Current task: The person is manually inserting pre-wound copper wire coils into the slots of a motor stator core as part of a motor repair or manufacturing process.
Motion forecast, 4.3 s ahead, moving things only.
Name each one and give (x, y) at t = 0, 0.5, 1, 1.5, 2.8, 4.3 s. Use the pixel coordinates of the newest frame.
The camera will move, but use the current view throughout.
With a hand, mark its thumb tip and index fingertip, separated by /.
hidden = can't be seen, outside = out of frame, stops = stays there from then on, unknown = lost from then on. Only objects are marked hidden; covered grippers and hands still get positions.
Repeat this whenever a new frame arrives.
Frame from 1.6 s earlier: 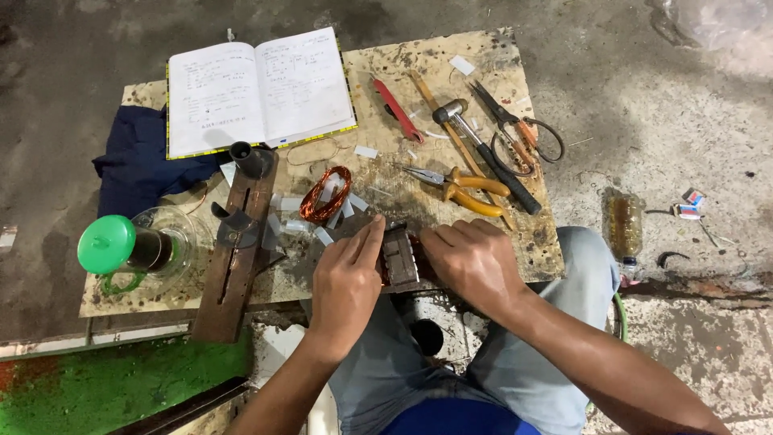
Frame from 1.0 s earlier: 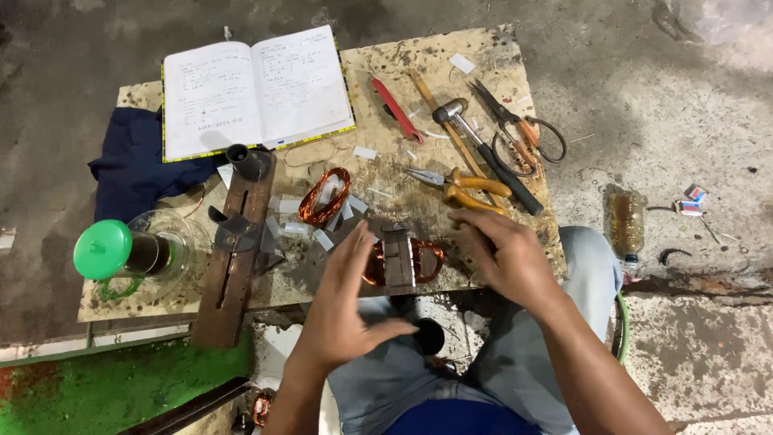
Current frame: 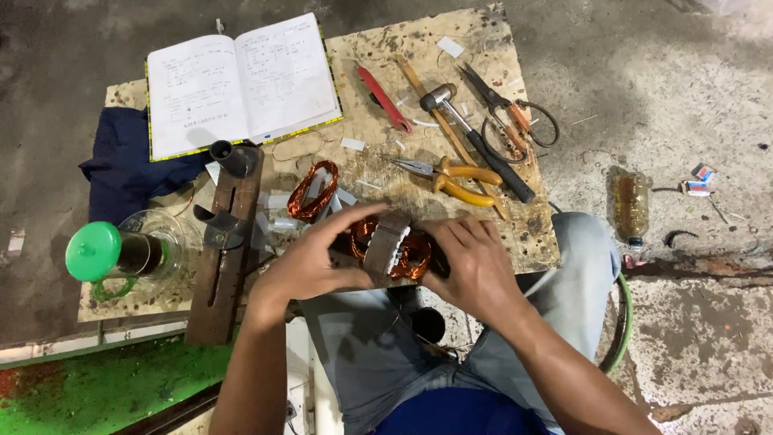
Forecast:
left hand: (379, 291)/(384, 211) (404, 299)/(387, 208) (400, 306)/(371, 214) (402, 307)/(373, 216) (402, 301)/(374, 222) (404, 297)/(378, 216)
right hand: (428, 272)/(422, 228) (428, 259)/(425, 242) (428, 249)/(423, 246) (424, 248)/(417, 242) (432, 250)/(422, 241) (425, 249)/(420, 234)

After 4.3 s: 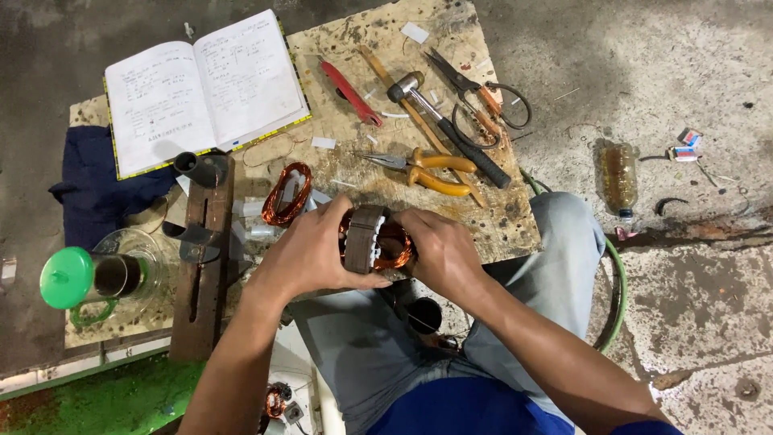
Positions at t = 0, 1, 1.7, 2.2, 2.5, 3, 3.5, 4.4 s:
left hand: (384, 297)/(353, 216) (299, 226)/(324, 198) (347, 227)/(341, 236) (347, 230)/(347, 230) (349, 232)/(345, 234) (345, 233)/(344, 229) (370, 297)/(332, 197) (346, 238)/(346, 231)

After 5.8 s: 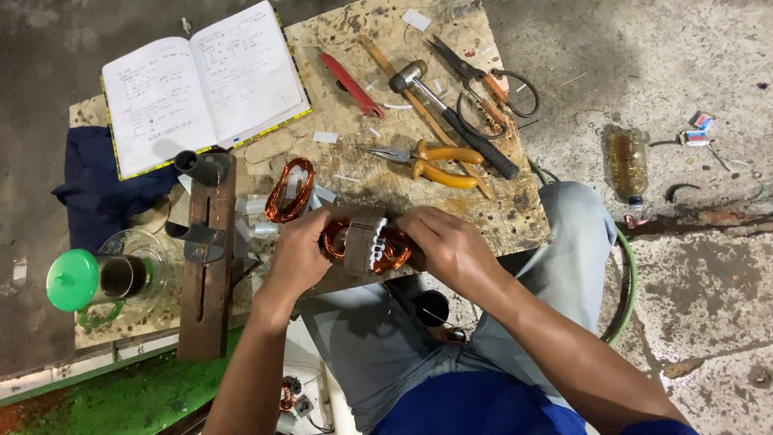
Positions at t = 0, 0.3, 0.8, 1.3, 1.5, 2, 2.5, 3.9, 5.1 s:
left hand: (348, 233)/(345, 234) (350, 230)/(350, 228) (352, 231)/(348, 232) (344, 242)/(341, 236) (346, 241)/(346, 237) (339, 233)/(345, 232) (343, 223)/(349, 227) (345, 223)/(344, 237) (348, 217)/(350, 225)
right hand: (405, 238)/(400, 234) (406, 231)/(402, 232) (405, 229)/(403, 232) (398, 241)/(403, 240) (401, 246)/(398, 241) (399, 241)/(388, 240) (397, 248)/(394, 241) (411, 248)/(409, 242) (419, 249)/(405, 235)

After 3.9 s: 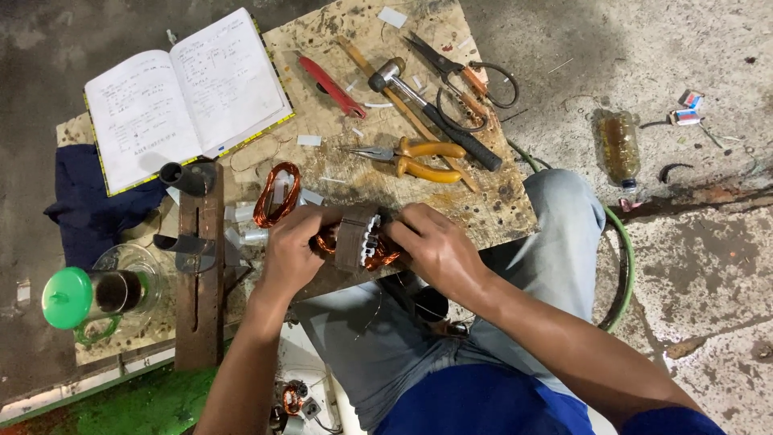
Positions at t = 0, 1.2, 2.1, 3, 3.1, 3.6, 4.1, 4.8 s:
long thin bamboo stick: (407, 114) (407, 114) (388, 117) (587, 223) (588, 243) (563, 270) (525, 302) (500, 336)
left hand: (332, 224)/(332, 238) (335, 218)/(338, 225) (335, 221)/(338, 227) (335, 216)/(343, 222) (335, 214)/(343, 221) (336, 219)/(339, 227) (333, 217)/(345, 218) (334, 220)/(348, 218)
right hand: (400, 244)/(397, 238) (407, 245)/(391, 232) (401, 122)/(412, 116) (474, 227)/(492, 213) (466, 232)/(483, 219) (457, 253)/(449, 246) (420, 265)/(405, 258) (418, 279)/(400, 272)

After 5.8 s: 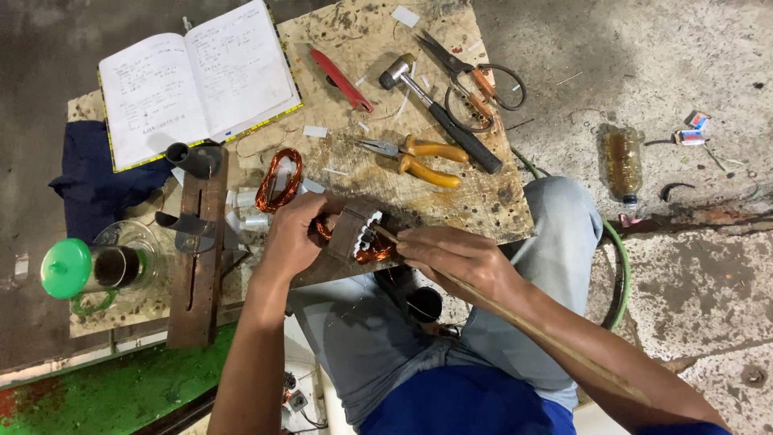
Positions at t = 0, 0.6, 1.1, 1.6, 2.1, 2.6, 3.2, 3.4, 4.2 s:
long thin bamboo stick: (501, 309) (513, 316) (517, 300) (515, 298) (516, 297) (489, 318) (499, 329) (507, 328) (507, 312)
left hand: (335, 213)/(344, 207) (345, 209)/(349, 204) (341, 207)/(350, 190) (349, 211)/(354, 205) (337, 207)/(350, 205) (339, 210)/(351, 208) (342, 214)/(355, 210) stops
right hand: (407, 260)/(397, 252) (427, 271)/(418, 266) (419, 264)/(409, 256) (415, 256)/(400, 245) (412, 259)/(398, 246) (404, 264)/(389, 257) (411, 272)/(393, 261) (420, 276)/(403, 265) (415, 268)/(405, 260)

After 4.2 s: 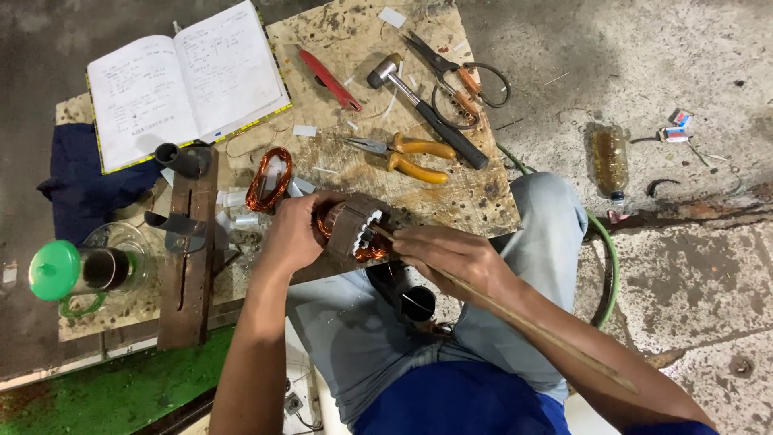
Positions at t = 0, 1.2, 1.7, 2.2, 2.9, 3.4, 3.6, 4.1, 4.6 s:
long thin bamboo stick: (495, 303) (503, 295) (501, 306) (502, 293) (491, 229) (364, 149) (343, 128) stops
right hand: (404, 260)/(394, 253) (410, 256)/(395, 246) (408, 261)/(398, 256) (408, 255)/(397, 249) (462, 231)/(448, 228) (406, 196)/(378, 180) (401, 255)/(379, 227) (396, 221)/(389, 226) (387, 225)/(393, 228)

